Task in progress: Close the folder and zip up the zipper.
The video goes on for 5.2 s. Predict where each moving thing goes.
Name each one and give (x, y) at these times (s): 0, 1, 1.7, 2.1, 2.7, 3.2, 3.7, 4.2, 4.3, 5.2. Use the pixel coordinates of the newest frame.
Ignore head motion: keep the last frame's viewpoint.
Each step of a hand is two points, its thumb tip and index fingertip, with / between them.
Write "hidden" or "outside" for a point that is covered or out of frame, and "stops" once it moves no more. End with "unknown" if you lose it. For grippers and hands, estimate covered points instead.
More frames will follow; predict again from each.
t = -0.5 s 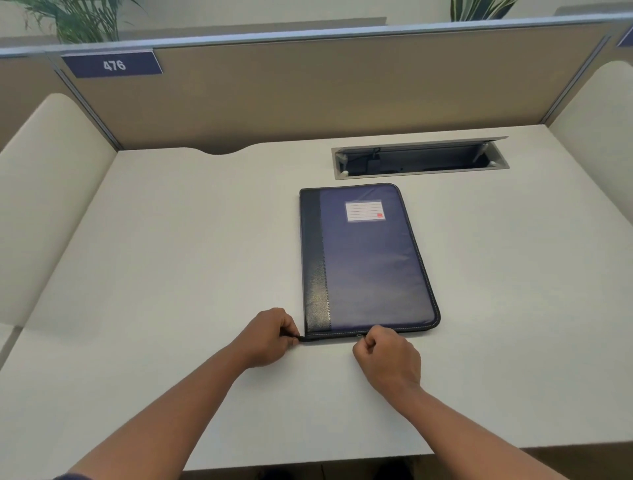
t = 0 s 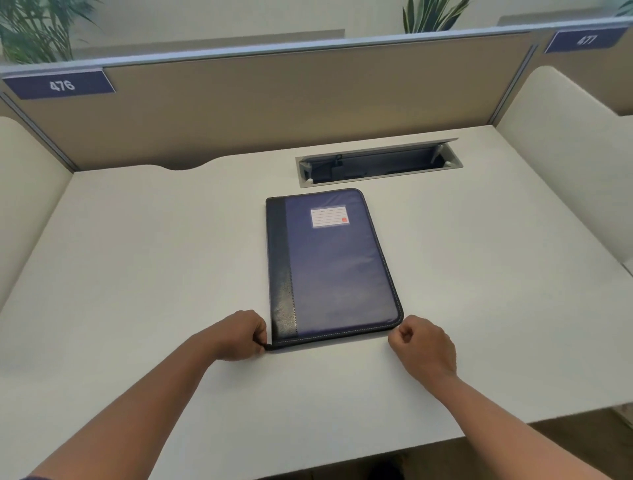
left hand: (258, 351)/(258, 348) (367, 338)/(364, 335) (389, 328)/(373, 318) (403, 274)/(390, 270) (381, 240)/(383, 242) (362, 190)/(361, 195) (359, 192)/(352, 192) (323, 187)/(323, 183) (314, 189)/(313, 187) (271, 202)/(261, 199)
right hand: (401, 336)/(407, 344) (408, 318)/(410, 323) (402, 282)/(402, 283) (392, 299)/(404, 309) (387, 303)/(407, 307) (387, 305)/(407, 304) (362, 219)/(380, 227) (358, 221)/(374, 220) stops

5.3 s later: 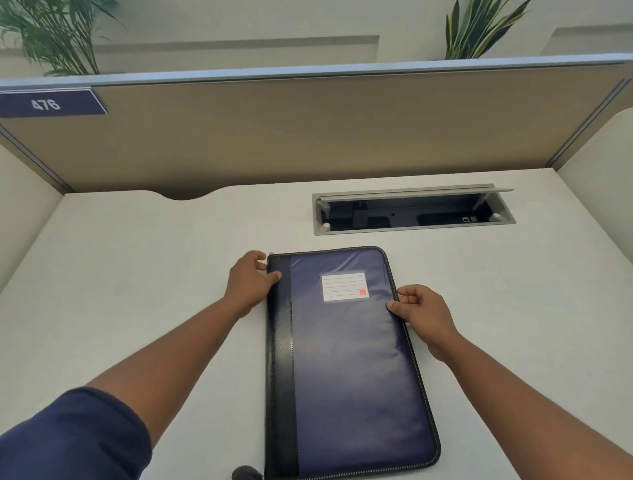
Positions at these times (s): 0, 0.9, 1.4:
navy blue zippered folder: (345, 350) (339, 362) (329, 348)
left hand: (279, 274)/(266, 261) outside/(284, 389) (292, 463)/(273, 368)
right hand: (387, 305)/(396, 296) (384, 449)/(401, 393) (366, 423)/(388, 370)

